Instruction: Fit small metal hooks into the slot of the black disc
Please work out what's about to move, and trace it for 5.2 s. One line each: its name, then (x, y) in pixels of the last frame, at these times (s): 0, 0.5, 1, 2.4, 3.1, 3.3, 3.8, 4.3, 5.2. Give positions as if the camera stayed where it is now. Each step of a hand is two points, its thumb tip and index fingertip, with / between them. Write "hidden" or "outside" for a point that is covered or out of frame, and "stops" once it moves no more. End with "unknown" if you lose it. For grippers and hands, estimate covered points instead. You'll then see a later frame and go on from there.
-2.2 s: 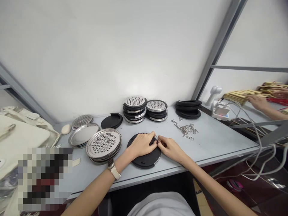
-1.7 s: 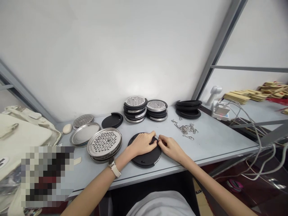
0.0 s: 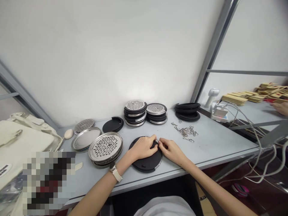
left hand: (156, 146)/(155, 145) (155, 145)/(155, 142) (156, 144)/(159, 142) (157, 145)/(161, 142) (157, 145)/(161, 142) (157, 145)/(161, 142) (155, 144)/(160, 141) (156, 145)/(158, 139) (156, 144)/(157, 142)

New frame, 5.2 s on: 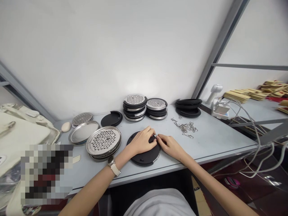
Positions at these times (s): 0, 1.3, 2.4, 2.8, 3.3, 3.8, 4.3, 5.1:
right hand: (157, 138)/(160, 145) (158, 137)/(159, 144) (158, 136)/(162, 143) (160, 134)/(164, 141) (160, 133)/(163, 139) (158, 136)/(161, 143) stops

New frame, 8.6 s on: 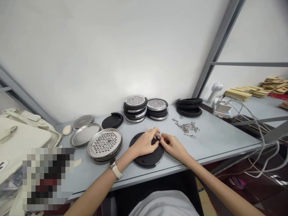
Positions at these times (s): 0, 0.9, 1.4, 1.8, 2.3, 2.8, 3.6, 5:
right hand: (160, 138)/(165, 144) (160, 138)/(165, 144) (161, 136)/(168, 142) (160, 137)/(159, 142) (160, 138)/(161, 144) (160, 138)/(161, 144) (160, 139)/(162, 144) (160, 139)/(164, 145)

